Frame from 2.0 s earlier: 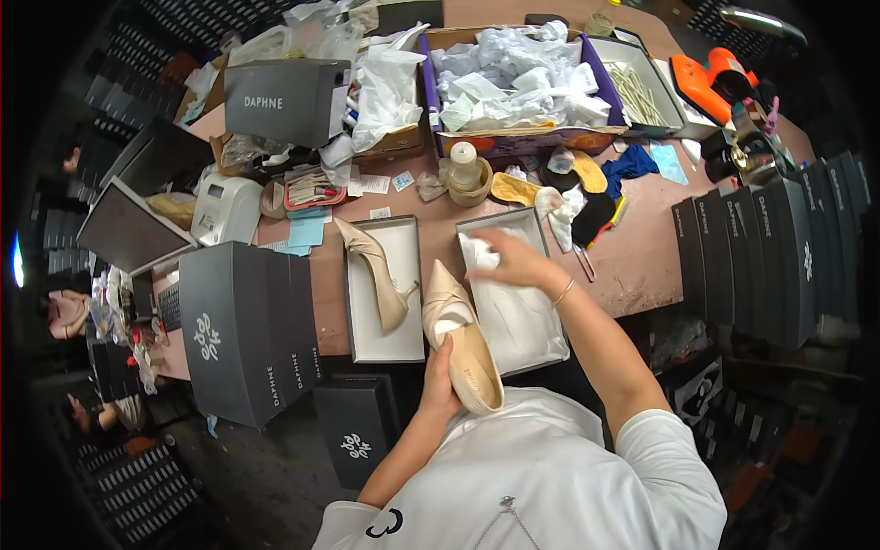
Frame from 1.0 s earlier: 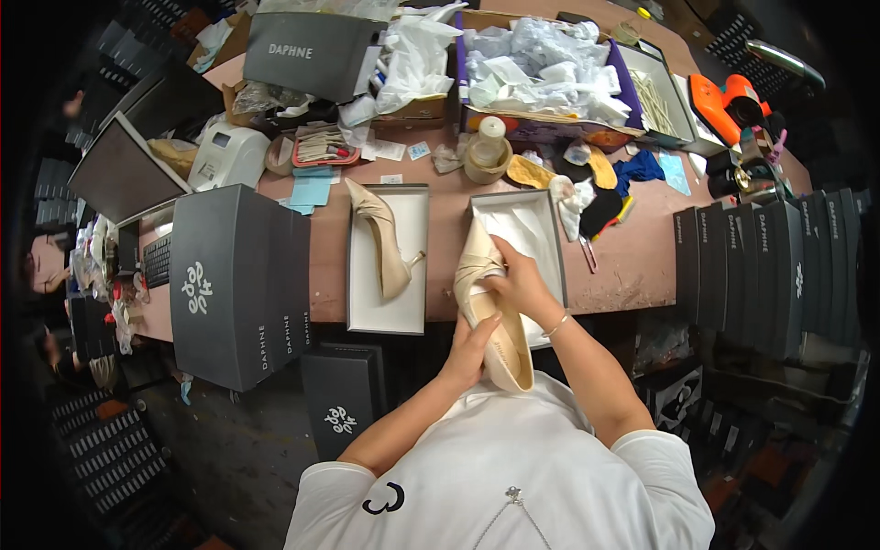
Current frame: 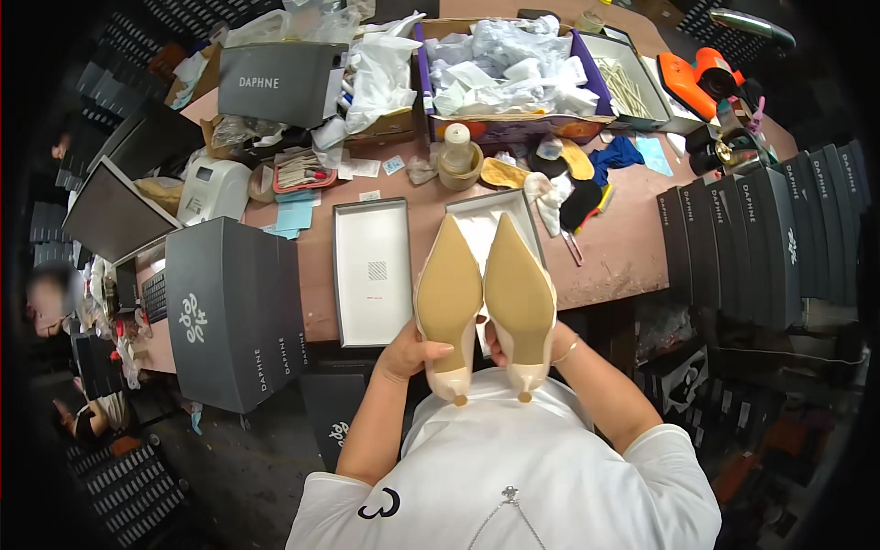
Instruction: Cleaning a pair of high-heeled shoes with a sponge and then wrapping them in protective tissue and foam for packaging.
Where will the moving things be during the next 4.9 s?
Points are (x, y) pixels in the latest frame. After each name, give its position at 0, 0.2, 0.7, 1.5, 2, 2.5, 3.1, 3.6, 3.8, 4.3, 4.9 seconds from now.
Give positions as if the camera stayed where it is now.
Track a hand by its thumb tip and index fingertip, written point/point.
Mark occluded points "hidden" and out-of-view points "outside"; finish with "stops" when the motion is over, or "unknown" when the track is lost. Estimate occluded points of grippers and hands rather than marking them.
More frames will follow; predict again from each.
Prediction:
beige high-heeled shoe: (520, 302) (518, 309) (483, 247) stops
beige high-heeled shoe: (448, 305) (447, 310) (462, 301) (458, 262) (433, 289) (423, 322) (439, 300) (434, 283) (429, 277) (430, 291) (403, 290)
yellow cloth-covered sponge: (503, 173) (503, 173) (503, 173) (529, 225) (478, 257) (441, 270) (478, 215) (506, 181) (462, 144) (516, 141) (455, 147)
clear plastic bottle with white cap: (457, 150) (457, 150) (457, 150) (457, 150) (457, 150) (457, 150) (457, 150) (457, 150) (455, 158) (480, 145) (449, 159)
left hand: (446, 345)/(462, 303) (450, 360)/(469, 317) (426, 276)/(472, 280) (431, 249)/(469, 249) (396, 258)/(446, 253) (404, 273)/(449, 282) (414, 263)/(458, 275) (406, 251)/(454, 256) (398, 244)/(446, 245) (406, 258)/(452, 263) (384, 253)/(430, 257)
right hand: (512, 319)/(490, 329) (506, 310)/(485, 345) (553, 233)/(552, 226) (530, 215)/(526, 211) (468, 261)/(460, 236) (444, 295)/(438, 288) (467, 226)/(469, 226) (493, 195)/(487, 177) (480, 157)/(459, 122) (516, 143)/(523, 115) (467, 166)/(455, 133)

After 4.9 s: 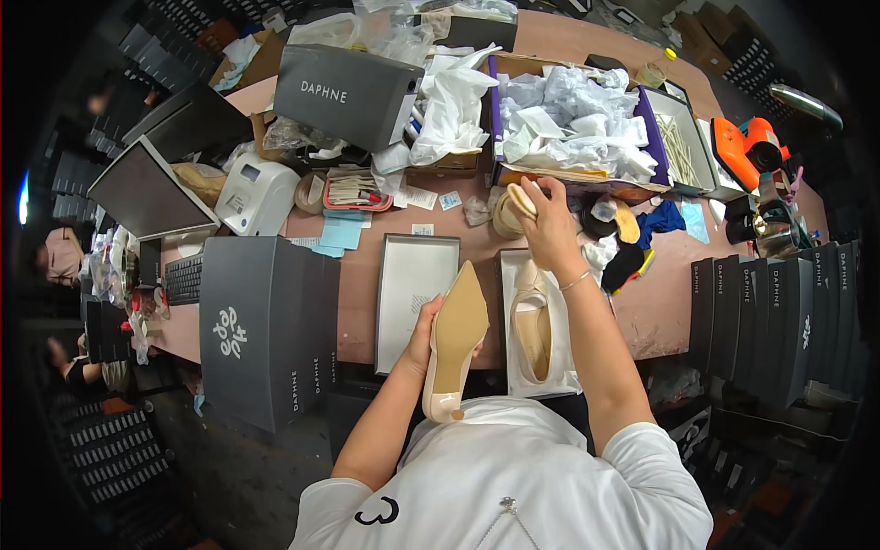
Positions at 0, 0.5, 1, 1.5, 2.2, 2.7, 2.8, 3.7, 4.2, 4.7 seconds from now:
beige high-heeled shoe: (531, 320) (531, 320) (531, 320) (531, 320) (538, 318) (433, 300) (407, 300) (453, 410) (452, 408) (451, 398)
beige high-heeled shoe: (455, 340) (468, 360) (469, 359) (467, 360) (448, 312) (437, 293) stops
yellow cloth-covered sponge: (523, 201) (475, 340) (489, 319) (490, 312) (533, 377) (523, 391) (496, 388) (470, 341) (470, 346) (478, 334)
left hand: (438, 297)/(481, 306) (461, 309)/(494, 315) (462, 312)/(500, 323) (455, 310)/(497, 325) (445, 276)/(440, 258) (369, 276)/(431, 243) (351, 262)/(407, 223) (439, 342)/(477, 341) (428, 334)/(474, 340) (426, 339)/(473, 345)
right hand: (530, 221)/(524, 187) (480, 355)/(476, 348) (486, 346)/(492, 338) (484, 358)/(485, 345) (531, 382)/(539, 378) (541, 345)/(526, 361) (509, 346)/(491, 359) (468, 371)/(473, 368) (472, 369)/(479, 366) (479, 358)/(479, 352)

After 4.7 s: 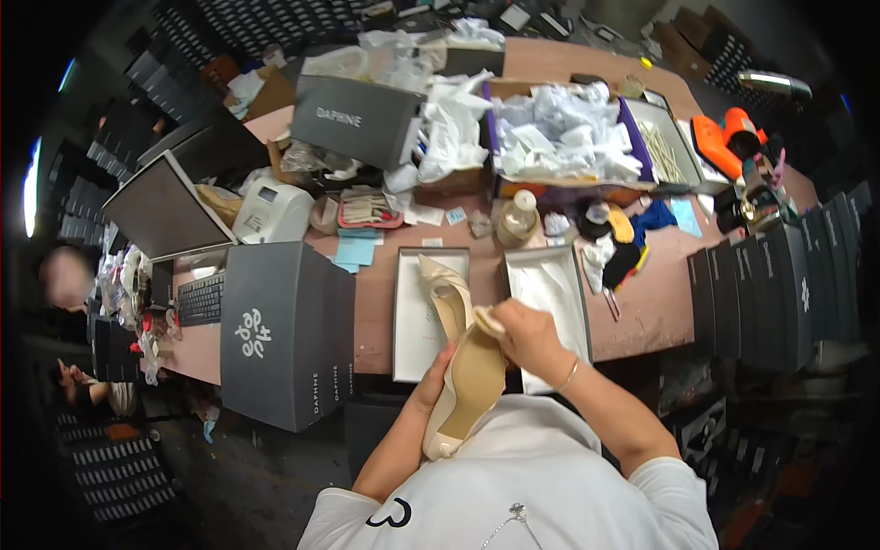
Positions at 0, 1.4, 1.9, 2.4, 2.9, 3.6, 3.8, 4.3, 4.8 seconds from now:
beige high-heeled shoe: (467, 388) (486, 398) (467, 392) (471, 383) (444, 318) (446, 310) (450, 313) (407, 341) (449, 335)
beige high-heeled shoe: (447, 296) (447, 296) (447, 296) (447, 296) (447, 296) (449, 301) (449, 302) (451, 306) (494, 326)
yellow cloth-covered sponge: (488, 323) (523, 320) (485, 354) (484, 290) (492, 415) (569, 236) stops
left hand: (439, 338)/(484, 344) (472, 340)/(504, 330) (438, 341)/(482, 343) (440, 334)/(485, 340) (402, 273)/(439, 272) (401, 272)/(451, 261) (401, 311)/(404, 290) (394, 352)/(396, 331) (433, 343)/(460, 330)
right hand: (491, 349)/(490, 341) (509, 345)/(507, 339) (501, 371)/(499, 363) (500, 302)/(506, 296) (488, 372)/(483, 359) (472, 349)/(466, 320) (458, 360)/(459, 336) (471, 325)/(478, 294) (511, 363)/(518, 327)

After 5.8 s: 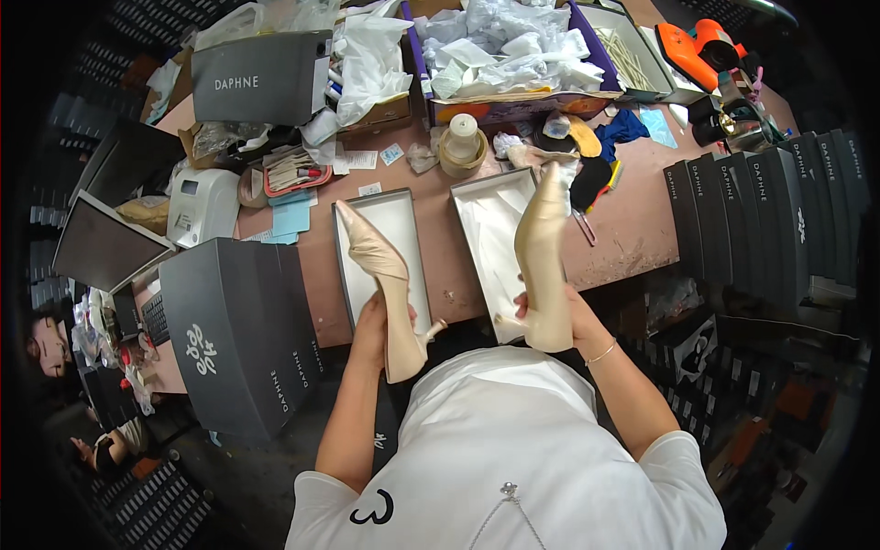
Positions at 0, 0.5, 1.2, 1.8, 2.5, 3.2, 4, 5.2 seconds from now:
beige high-heeled shoe: (385, 286) (440, 309) (376, 269) stops
beige high-heeled shoe: (543, 258) (509, 284) (636, 223) (630, 217) (630, 217) (630, 217) (630, 217) (626, 288)
white tissue shoe bag: (495, 247) (495, 247) (495, 247) (515, 260) (496, 300) (557, 275) (561, 316) (581, 275)
left hand: (395, 297)/(408, 289) (442, 304)/(473, 329) (374, 274)/(372, 273) (470, 290)/(467, 293) (464, 270)/(482, 260) (497, 304)/(498, 291) (514, 352)/(492, 333) (564, 268)/(560, 256)
right hand: (533, 291)/(519, 284) (513, 308)/(486, 333) (633, 244)/(626, 242) (514, 215)/(511, 205) (508, 325)/(503, 319) (595, 209)/(593, 192) (572, 308)/(570, 310) (671, 293)/(631, 292)

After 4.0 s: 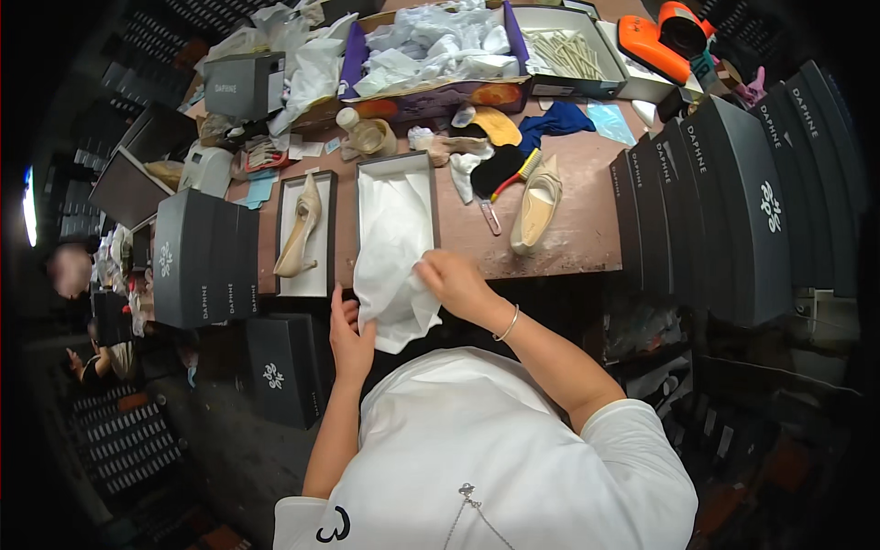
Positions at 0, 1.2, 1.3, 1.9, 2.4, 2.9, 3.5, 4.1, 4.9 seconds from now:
beige high-heeled shoe: (300, 225) (300, 225) (300, 225) (300, 225) (300, 225) (300, 225) (300, 225) (308, 223) (367, 285)
beige high-heeled shoe: (538, 205) (471, 260) (469, 264) (509, 224) hidden hidden hidden hidden hidden
white tissue shoe bag: (396, 275) (401, 232) (398, 232) (491, 220) (576, 194) stops
white tissue shoe bag: (393, 197) (393, 197) (393, 197) (393, 197) (409, 246) (380, 222) (338, 317) (262, 325) (269, 238)
left hand: (368, 309)/(347, 284) (396, 226)/(398, 217) (398, 228)/(400, 217) (505, 317)/(523, 294) (406, 195)/(400, 186) (401, 270)/(399, 265) (317, 323)/(317, 310) (224, 321)/(220, 309) (290, 235)/(287, 229)
right hand: (413, 272)/(424, 279) (531, 274)/(491, 270) (543, 274)/(497, 271) (514, 271)/(510, 253) (571, 229)/(575, 210) (418, 214)/(440, 167) (352, 285)/(352, 276) (315, 269)/(321, 248) (430, 270)/(394, 277)

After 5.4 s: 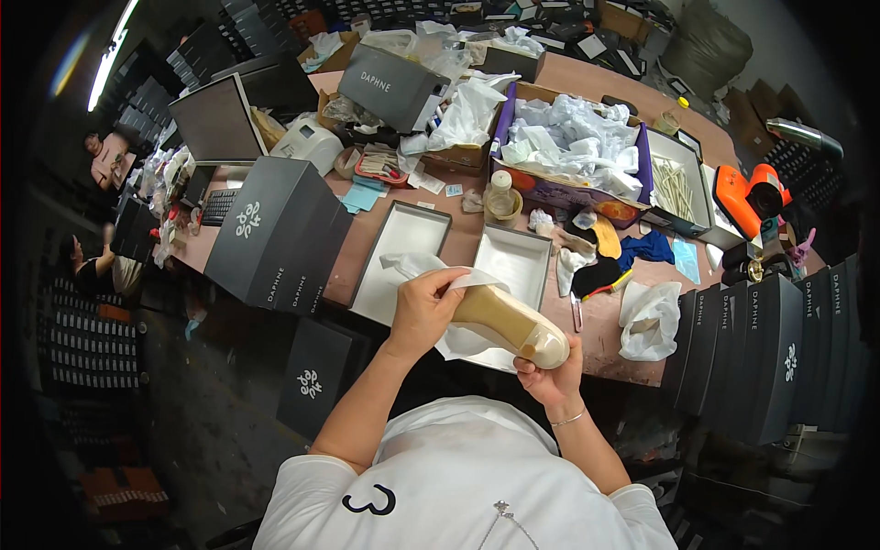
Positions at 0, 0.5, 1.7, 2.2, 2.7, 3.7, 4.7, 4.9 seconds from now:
beige high-heeled shoe: (503, 322) (517, 305) hidden hidden hidden hidden hidden hidden
white tissue shoe bag: (443, 289) (519, 291) (598, 369) (595, 362) (609, 345) (523, 304) (592, 360) (607, 358)
translucent white foam sheet: (510, 267) (510, 267) (510, 267) (508, 286) (474, 273) (454, 269) stops
thin white tissue sheet: hidden hidden hidden hidden (501, 292) (501, 292) (486, 317) (524, 298)
left hand: (460, 286)/(465, 273) (515, 385)/(542, 366) (521, 322)/(517, 310) (520, 326)/(515, 321) (442, 282)/(443, 276) (394, 276)/(393, 259) (485, 308)/(490, 304) (533, 304)/(542, 294)
right hand: (568, 331)/(529, 324) (536, 314)/(518, 291) (605, 403)/(601, 382) (605, 392)/(599, 370) (594, 393)/(592, 363) (530, 322)/(530, 308) (607, 377)/(595, 355) (610, 377)/(596, 349)

